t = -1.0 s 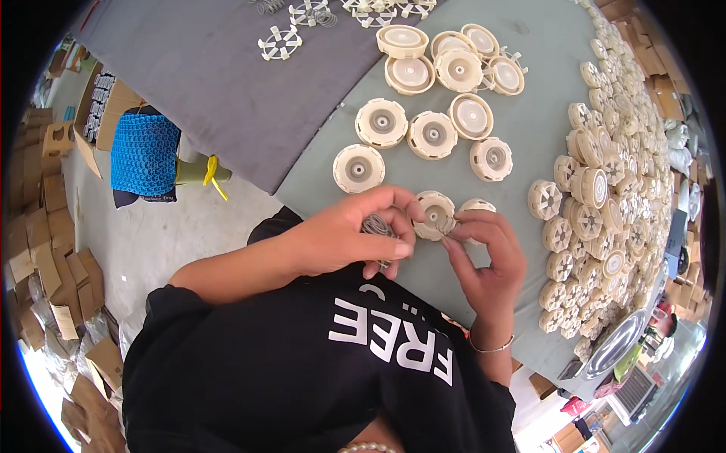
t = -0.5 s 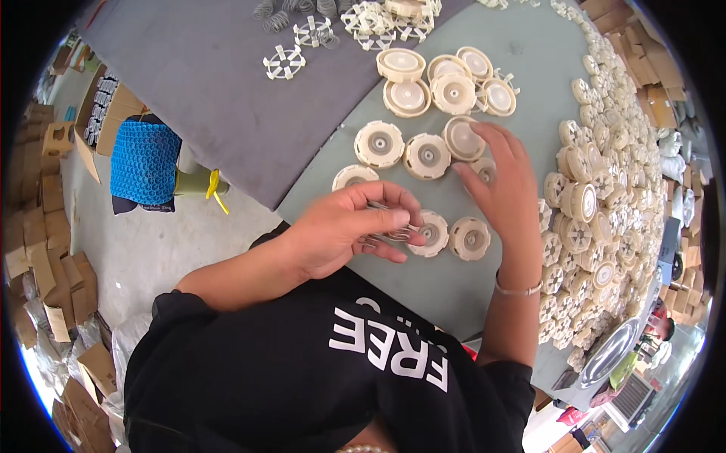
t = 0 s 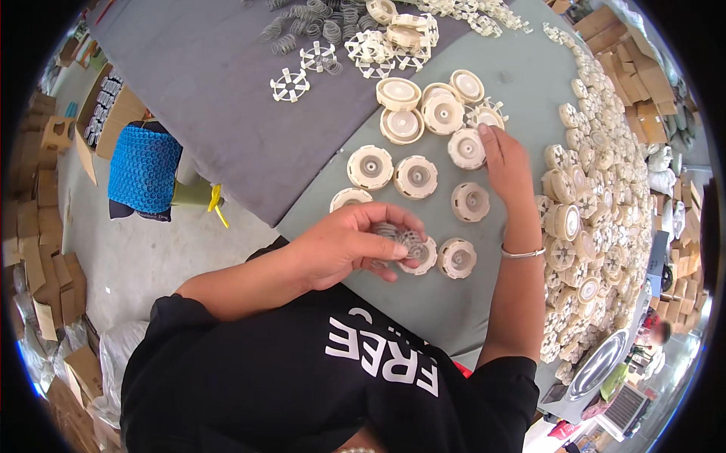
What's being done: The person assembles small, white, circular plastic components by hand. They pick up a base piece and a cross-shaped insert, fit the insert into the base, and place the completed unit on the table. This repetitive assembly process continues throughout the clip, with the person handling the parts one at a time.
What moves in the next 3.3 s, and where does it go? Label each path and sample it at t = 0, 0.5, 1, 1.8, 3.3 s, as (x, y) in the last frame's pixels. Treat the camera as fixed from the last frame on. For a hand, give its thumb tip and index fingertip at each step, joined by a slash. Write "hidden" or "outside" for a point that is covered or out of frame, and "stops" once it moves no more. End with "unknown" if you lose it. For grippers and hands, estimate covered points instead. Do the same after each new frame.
bunch of metal springs: (399, 241) (398, 221) (423, 193) (379, 135) (395, 305)
round white plastic base: (466, 148) (455, 157) stops
round white plastic base: (440, 96) (440, 96) (440, 96) (415, 148) (420, 309)
white cross-shaped plastic insert: hidden hidden hidden (512, 192) (484, 302)
metal coil spring: hidden (428, 228) (486, 173) hidden hidden
left hand: (402, 248)/(418, 228) (418, 223)/(429, 208) (458, 161)/(467, 173) (416, 179)/(419, 127) (408, 325)/(433, 297)
right hand: (481, 129)/(481, 138) (432, 243)/(440, 223) (481, 184)/(491, 163) (520, 199)/(519, 197) (469, 315)/(497, 291)

